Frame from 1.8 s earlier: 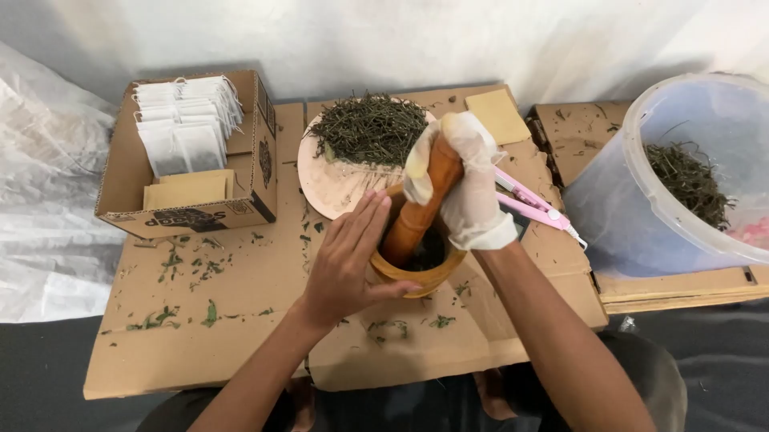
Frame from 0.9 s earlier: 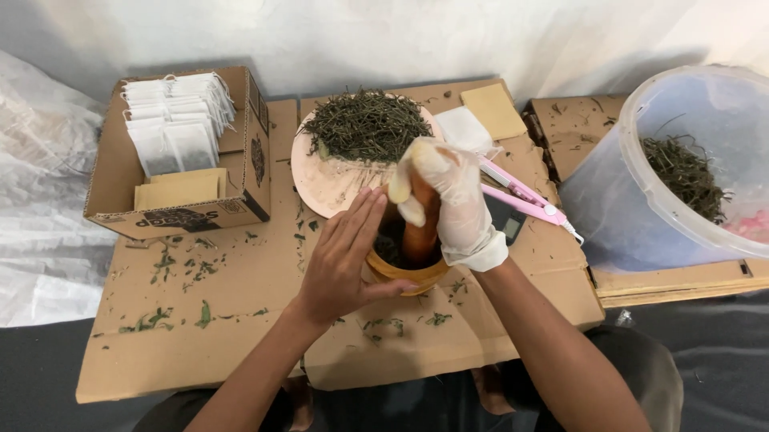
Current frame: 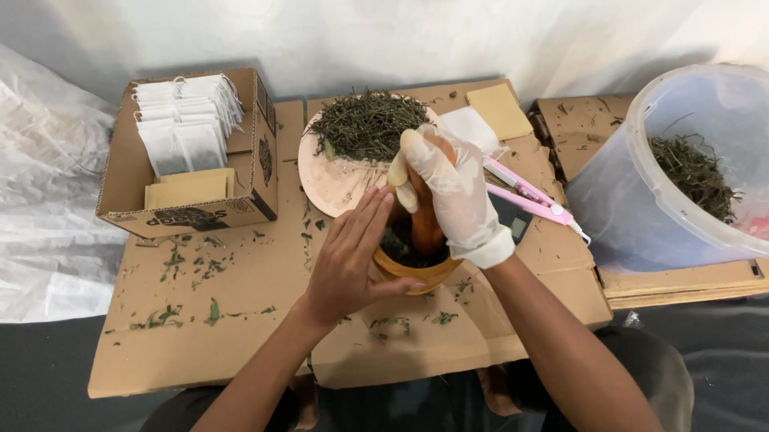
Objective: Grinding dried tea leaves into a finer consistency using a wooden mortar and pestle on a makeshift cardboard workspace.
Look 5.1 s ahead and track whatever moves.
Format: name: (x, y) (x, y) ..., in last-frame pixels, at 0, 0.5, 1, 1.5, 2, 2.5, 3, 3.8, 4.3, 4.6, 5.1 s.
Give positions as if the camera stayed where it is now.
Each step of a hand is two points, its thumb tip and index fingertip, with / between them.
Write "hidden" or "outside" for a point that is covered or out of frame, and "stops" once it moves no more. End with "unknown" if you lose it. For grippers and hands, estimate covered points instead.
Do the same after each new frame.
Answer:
wooden pestle: (425, 202) (427, 193) (430, 197) (428, 196) (431, 211) (428, 180) (420, 199) (436, 193) (453, 202) (437, 214) (454, 194)
right hand: (402, 132)/(392, 177) (443, 113)/(417, 150) (431, 132)/(412, 165) (410, 117)/(403, 158) (440, 149)/(416, 186) (455, 88)/(419, 128) (390, 139)/(383, 180) (456, 123)/(421, 163) (487, 132)/(436, 176) (468, 134)/(433, 177) (518, 117)/(469, 139)

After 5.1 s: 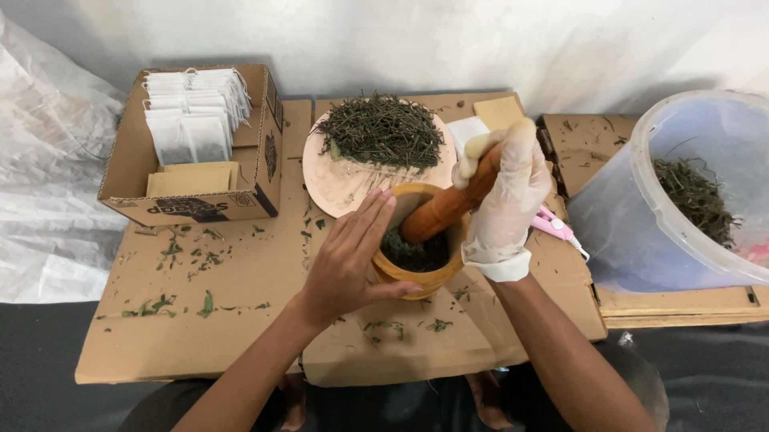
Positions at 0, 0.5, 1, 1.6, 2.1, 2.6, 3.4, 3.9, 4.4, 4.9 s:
wooden pestle: (457, 199) (444, 224) (432, 208) (434, 219) (415, 204) (417, 201) (430, 193) (445, 208) (407, 191) (437, 199)
right hand: (524, 127)/(474, 146) (442, 157)/(424, 208) (394, 174)/(385, 203) (424, 156)/(412, 195) (421, 122)/(400, 166) (427, 129)/(407, 167) (470, 108)/(431, 138) (445, 120)/(427, 179) (366, 148)/(364, 195) (488, 95)/(441, 139)

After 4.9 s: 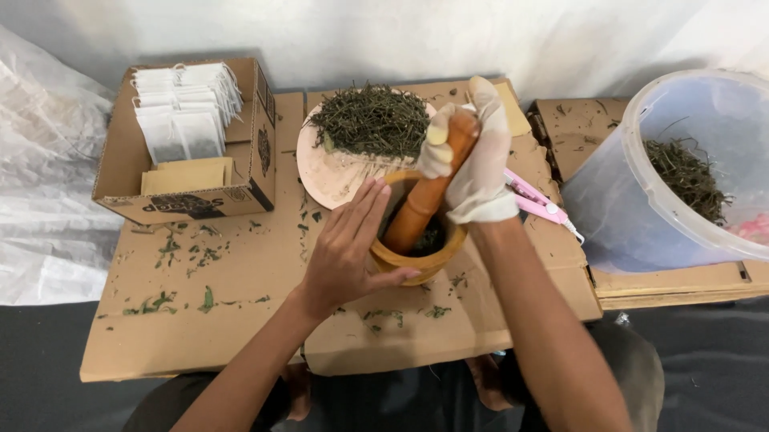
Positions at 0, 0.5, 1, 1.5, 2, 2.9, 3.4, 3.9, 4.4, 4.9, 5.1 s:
wooden pestle: (431, 186) (410, 188) (418, 192) (447, 197) (462, 188) (420, 195) (474, 176) (443, 204) (423, 197) (420, 197) (417, 203)
left hand: (428, 275)/(391, 191) (425, 277)/(391, 193) (432, 273)/(388, 191) (407, 279)/(385, 182) (433, 284)/(387, 198) (430, 274)/(392, 195) (421, 273)/(377, 195) (419, 276)/(388, 191) (413, 279)/(382, 187) (428, 276)/(390, 201) (409, 277)/(392, 189)
right hand: (479, 80)/(433, 126) (384, 140)/(405, 198) (415, 112)/(396, 167) (441, 130)/(437, 158) (465, 107)/(464, 120) (434, 105)/(412, 144) (549, 82)/(496, 117) (450, 129)/(446, 150) (416, 139)/(410, 160) (414, 124)/(408, 153) (391, 150)/(392, 179)

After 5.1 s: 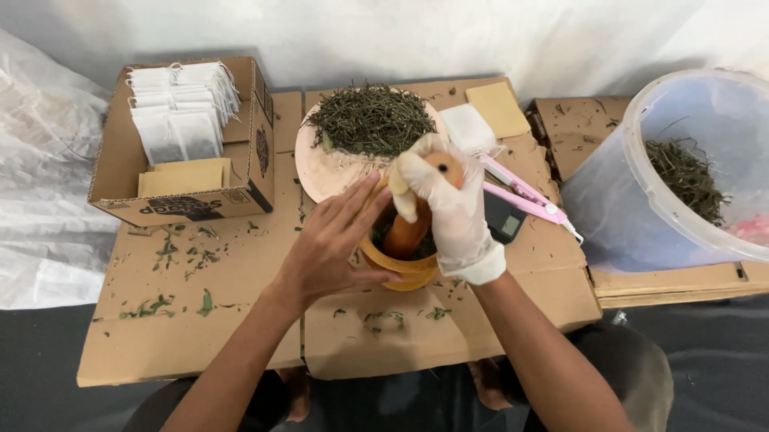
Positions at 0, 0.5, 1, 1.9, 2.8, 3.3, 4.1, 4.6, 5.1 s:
wooden pestle: (421, 206) (421, 205) (459, 197) (429, 204) (461, 206) (437, 208) (461, 200) (440, 205) (422, 193)
left hand: (411, 279)/(395, 192) (423, 287)/(397, 205) (425, 275)/(389, 204) (418, 287)/(392, 200) (426, 279)/(393, 201) (418, 285)/(389, 192) (428, 278)/(396, 193) (426, 282)/(399, 192) (423, 276)/(397, 195)
right hand: (394, 153)/(395, 182) (414, 137)/(407, 159) (474, 125)/(465, 147) (424, 141)/(416, 171) (468, 132)/(454, 162) (456, 133)/(439, 164) (472, 128)/(454, 156) (458, 136)/(441, 165) (426, 114)/(430, 135)

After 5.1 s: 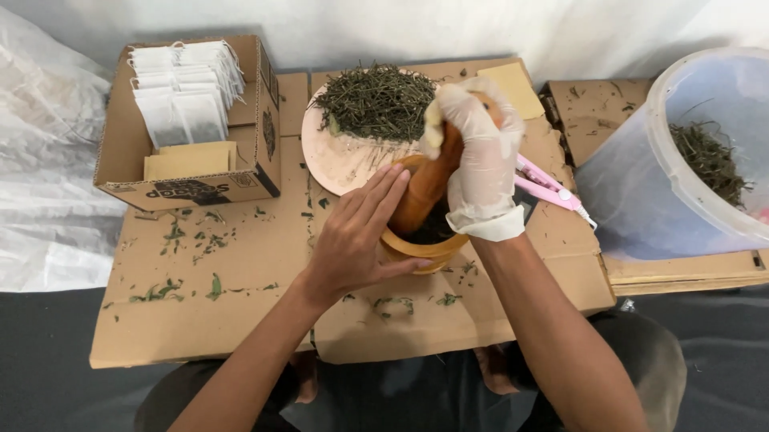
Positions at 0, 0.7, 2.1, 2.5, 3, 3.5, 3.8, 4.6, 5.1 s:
wooden pestle: (435, 174) (437, 186) (444, 184) (436, 158) (423, 183) (424, 161) (442, 170) (422, 180) (418, 171)
left hand: (433, 260)/(407, 177) (425, 255)/(401, 175) (388, 223)/(401, 169) (439, 261)/(400, 165) (430, 261)/(402, 168) (434, 257)/(409, 239) (407, 267)/(392, 241) (438, 264)/(401, 164) (436, 263)/(399, 167)
right hand: (441, 90)/(445, 112) (417, 132)/(432, 157) (400, 139)/(405, 161) (418, 76)/(417, 97) (364, 137)/(374, 162) (377, 101)/(388, 129) (417, 85)/(420, 113) (422, 96)/(410, 132) (416, 85)/(411, 114)

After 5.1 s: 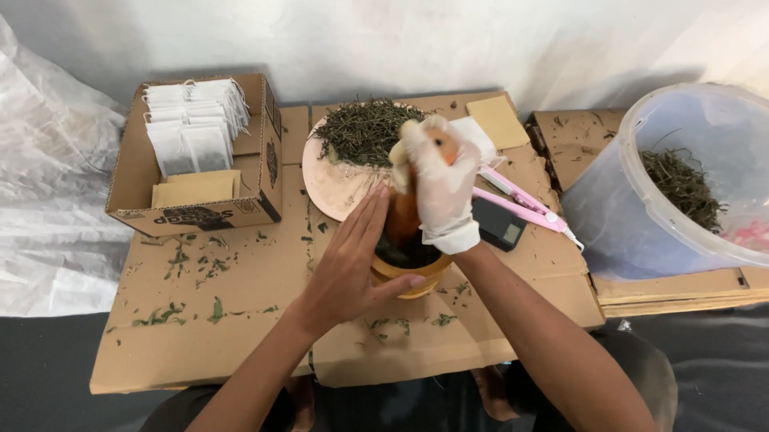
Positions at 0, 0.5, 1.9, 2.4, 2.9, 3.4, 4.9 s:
wooden pestle: (411, 198) (434, 204) (397, 223) (418, 202) (414, 191) (421, 213) (410, 185)
left hand: (430, 284)/(393, 194) (430, 284)/(389, 195) (429, 292)/(393, 212) (428, 287)/(385, 195) (426, 289)/(384, 197) (426, 289)/(386, 196) (426, 289)/(390, 199)
right hand: (407, 122)/(403, 147) (414, 138)/(409, 164) (348, 218)/(358, 219) (436, 124)/(412, 158) (382, 151)/(383, 179) (398, 143)/(397, 183) (389, 144)/(384, 165)

